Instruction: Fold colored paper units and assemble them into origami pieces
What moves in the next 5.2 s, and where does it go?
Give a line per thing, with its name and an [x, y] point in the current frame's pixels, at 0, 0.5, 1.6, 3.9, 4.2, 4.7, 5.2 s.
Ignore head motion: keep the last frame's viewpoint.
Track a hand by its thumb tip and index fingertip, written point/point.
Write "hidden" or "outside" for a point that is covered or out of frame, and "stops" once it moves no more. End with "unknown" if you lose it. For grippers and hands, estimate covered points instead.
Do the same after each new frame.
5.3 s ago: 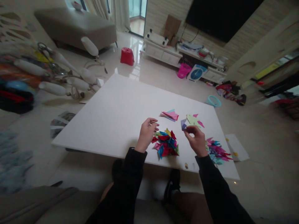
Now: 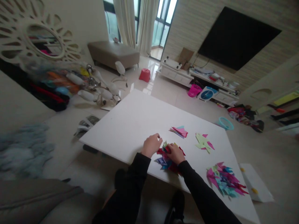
bunch of colorful origami boats: [166, 154] [143, 119] [127, 124] stops
bunch of small red, blue, yellow and green origami boats: hidden [162, 165] [175, 160] [172, 151] stops
bunch of pink, purple and blue origami cranes: [225, 180] [225, 180] [225, 180] [222, 176] [219, 175] [229, 171] [177, 143]
left hand: [161, 139]/[160, 140] [154, 130]/[155, 128] [165, 177]/[172, 154] [166, 138]/[163, 129] [163, 137]/[161, 129] [161, 135]/[160, 131] [158, 134]/[159, 130]
right hand: [167, 153]/[166, 148] [143, 122]/[143, 118] [173, 171]/[177, 155] [224, 177]/[227, 169] [222, 177]/[222, 170] [234, 171]/[233, 170] unknown

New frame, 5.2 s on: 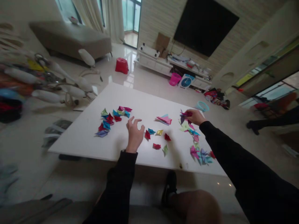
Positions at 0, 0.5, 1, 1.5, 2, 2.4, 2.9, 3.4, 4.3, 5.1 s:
bunch of pink, purple and blue origami cranes: [161, 131] [113, 116] [111, 119] stops
bunch of pale blue and green origami cranes: [204, 157] [204, 157] [204, 157] [204, 157] [204, 157] [193, 148] [195, 145] [199, 140] [120, 113] [120, 113]
left hand: [141, 126]/[141, 121] [127, 122]/[127, 118] [129, 123]/[130, 118] [136, 124]/[137, 120] [156, 131]/[156, 130] [155, 132]/[156, 131] [154, 132]/[155, 131] [153, 131]/[155, 130] [138, 123]/[139, 120] [152, 128]/[153, 127]

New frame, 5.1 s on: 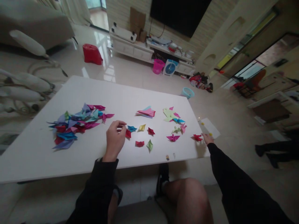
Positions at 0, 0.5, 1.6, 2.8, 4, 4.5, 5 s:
red origami crane: [197, 138] [187, 129] [135, 112] [103, 108] stops
blue origami crane: [179, 121] [179, 121] [179, 121] [179, 121] [169, 136] [128, 120] [76, 128]
magenta origami crane: [173, 138] [173, 138] [173, 138] [173, 138] [171, 139] [130, 123] [81, 136]
left hand: [124, 127]/[125, 125] [127, 127]/[129, 126] [116, 127]/[119, 126] [119, 128]/[121, 128] [128, 130]/[130, 130] [113, 126]/[115, 122] [99, 125]/[100, 122]
right hand: [201, 132]/[201, 133] [174, 131]/[176, 125] [132, 118]/[130, 115] [179, 116]/[179, 114] [168, 139]/[168, 138] [124, 125]/[123, 123] [102, 129]/[97, 124]

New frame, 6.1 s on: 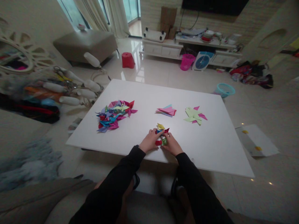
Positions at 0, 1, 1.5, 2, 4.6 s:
bunch of small red, blue, yellow and green origami boats: [161, 135] [131, 118] [131, 124] stops
stack of folded paper airplanes: [166, 111] [166, 111] [170, 112] [162, 115] [120, 111]
left hand: [157, 148]/[164, 130] [140, 125]/[141, 118] [168, 115]/[170, 111] [163, 119]/[160, 119] [115, 106]/[111, 99]
right hand: [163, 146]/[161, 134] [175, 137]/[175, 134] [172, 138]/[172, 136] [170, 139]/[169, 136] [165, 142]/[164, 140]

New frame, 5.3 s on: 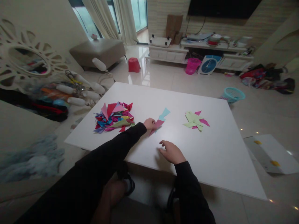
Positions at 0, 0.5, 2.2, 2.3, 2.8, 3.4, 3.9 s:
pink paper airplane: [157, 126] [162, 117] [93, 120] [88, 125] stops
light blue paper airplane: [164, 114] [168, 115] [94, 118] [91, 125] stops
left hand: [158, 130]/[155, 127] [162, 123]/[160, 120] [107, 125]/[106, 123] [117, 130]/[118, 128] [153, 146]/[156, 143] [152, 142]/[154, 140] [151, 143]/[154, 140]
right hand: [160, 149]/[160, 145] [160, 149]/[160, 144] [191, 128]/[192, 122] [193, 126]/[192, 120] [196, 123]/[194, 121] [197, 127]/[198, 122] [198, 124]/[198, 124]

